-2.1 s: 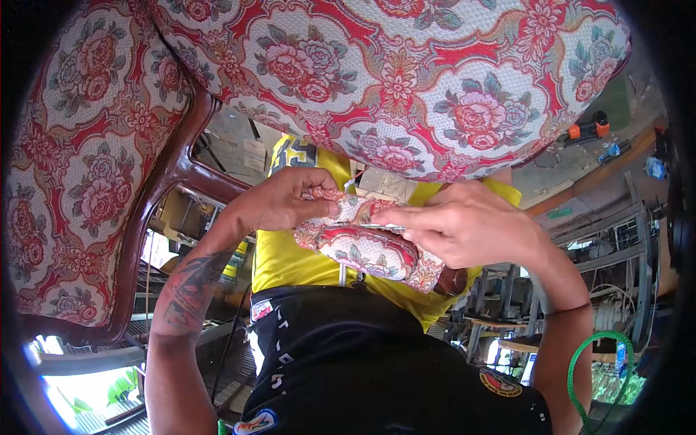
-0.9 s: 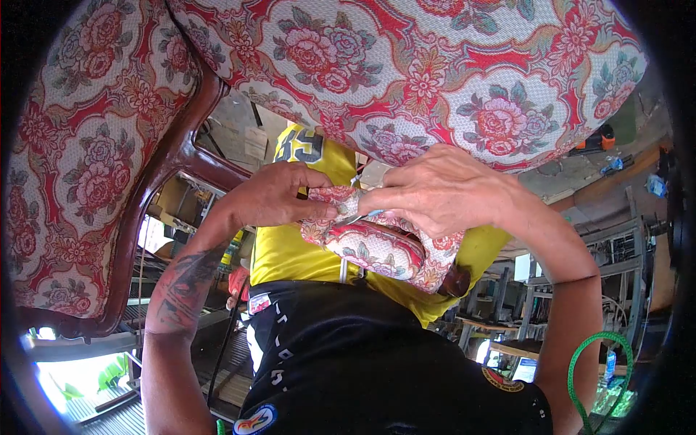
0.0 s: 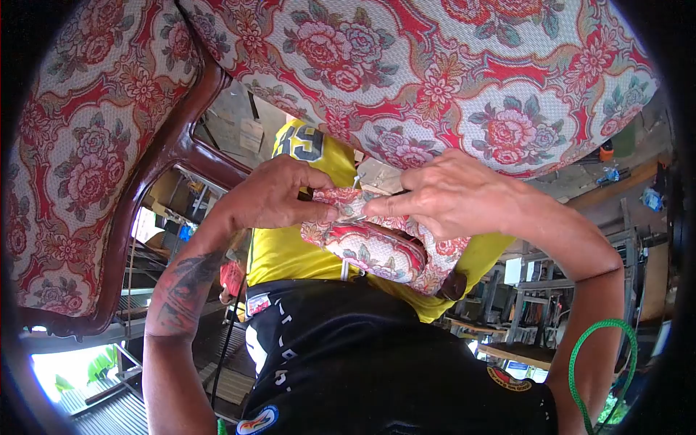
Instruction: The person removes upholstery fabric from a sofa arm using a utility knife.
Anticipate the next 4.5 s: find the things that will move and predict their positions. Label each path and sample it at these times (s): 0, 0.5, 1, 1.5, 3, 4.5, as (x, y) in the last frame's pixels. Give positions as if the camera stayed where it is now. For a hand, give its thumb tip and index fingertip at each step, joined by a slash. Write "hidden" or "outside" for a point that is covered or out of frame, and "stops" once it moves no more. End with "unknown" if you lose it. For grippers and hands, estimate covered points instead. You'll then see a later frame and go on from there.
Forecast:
utility knife: (389, 196) (470, 207) (369, 297) (338, 288) (314, 284) (311, 286)
floral upholstery fabric piece: (385, 220) (386, 215) (392, 215) (403, 219) (398, 220) (396, 219)
left hand: (332, 220)/(325, 200) (326, 211)/(325, 195) (327, 217)/(335, 196) (330, 235)/(342, 206) (324, 235)/(341, 206) (318, 240)/(335, 205)
right hand: (419, 212)/(369, 213) (459, 222)/(439, 179) (351, 319)/(381, 266) (318, 319)/(360, 276) (304, 305)/(334, 269) (309, 304)/(337, 259)

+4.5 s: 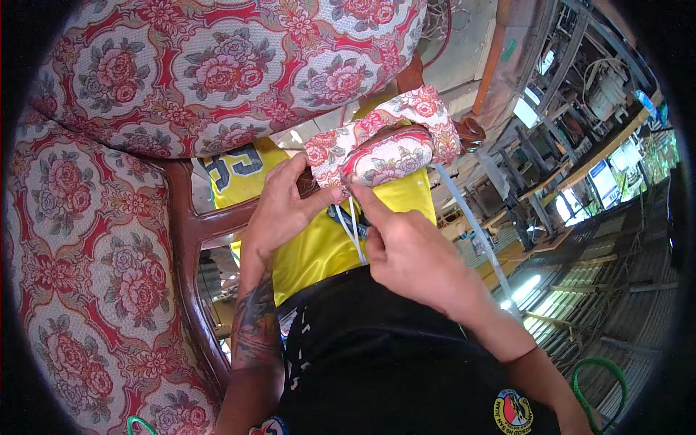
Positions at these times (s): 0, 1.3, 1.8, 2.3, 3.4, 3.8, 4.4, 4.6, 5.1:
utility knife: (362, 221) (359, 214) (351, 212) (347, 214) (348, 211) (350, 213) (387, 199) (375, 206) (404, 84)
left hand: (339, 191)/(327, 160) (337, 177)/(334, 152) (335, 179)/(333, 152) (334, 179)/(331, 157) (333, 174)/(333, 153) (335, 174)/(336, 159) (334, 177)/(330, 167) (334, 173)/(333, 162) (322, 165)/(311, 173)
right hand: (375, 236)/(359, 183) (367, 235)/(364, 188) (359, 238)/(359, 186) (360, 243)/(353, 190) (353, 232)/(362, 185) (356, 236)/(355, 186) (387, 223)/(384, 170) (377, 221)/(373, 175) (412, 99)/(397, 37)

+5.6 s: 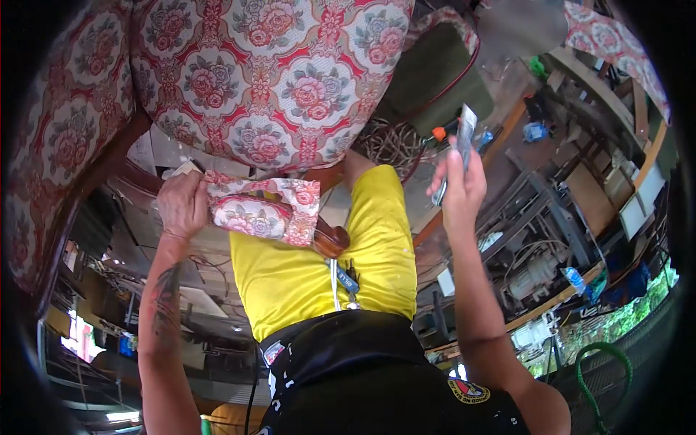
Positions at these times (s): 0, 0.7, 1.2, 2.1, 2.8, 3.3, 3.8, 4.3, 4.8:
utility knife: (459, 150) (311, 18) (338, 4) (335, 19) (235, 138) (255, 80) (327, 6) outside (227, 148)
floral upholstery fabric piece: (264, 187) (264, 192) (260, 189) (272, 185) (266, 189) (258, 194) (247, 195) (239, 188) (262, 183)
left hand: (205, 180)/(199, 186) (203, 190)/(196, 189) (201, 192)/(195, 195) (194, 191)/(187, 191) (184, 184)/(184, 188) (177, 184)/(178, 190) (173, 190)/(170, 191) (175, 188)/(168, 184) (194, 179)/(189, 185)
right hand: (447, 154)/(444, 141) (308, 21)/(306, 26) (338, 4)/outside (333, 14)/(318, 12) (237, 149)/(236, 146) (273, 76)/(260, 68) (331, 10)/outside (328, 5)/outside (238, 157)/(236, 149)

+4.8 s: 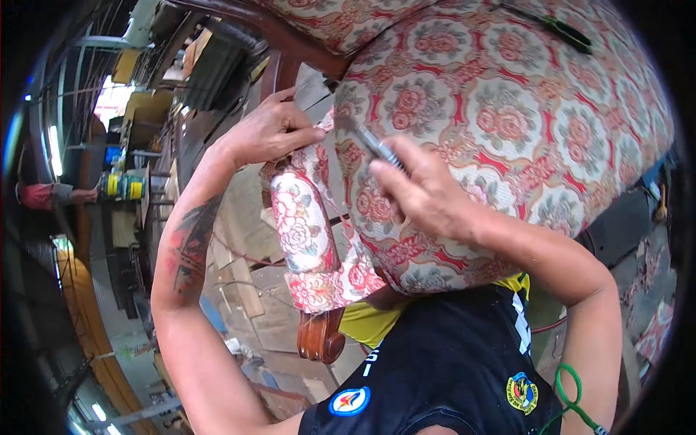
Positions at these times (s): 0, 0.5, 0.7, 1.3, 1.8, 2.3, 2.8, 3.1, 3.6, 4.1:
utility knife: (378, 148) (360, 178) (355, 184) (339, 182) (335, 185) (335, 184) (334, 186) (333, 188) (329, 184) (334, 189)
left hand: (316, 138)/(304, 139) (311, 168)/(301, 155) (312, 169)/(304, 157) (309, 168)/(305, 158) (308, 165)/(303, 158) (310, 164)/(307, 158) (310, 164)/(307, 158) (309, 165)/(307, 158) (309, 164)/(303, 156) (310, 159)/(304, 154)
right hand: (377, 165)/(380, 161) (361, 189)/(365, 178) (358, 196)/(364, 188) (343, 192)/(355, 186) (341, 194)/(351, 187) (341, 194)/(351, 187) (341, 197)/(350, 187) (343, 201)/(344, 184) (348, 198)/(355, 187) (350, 202)/(360, 192)

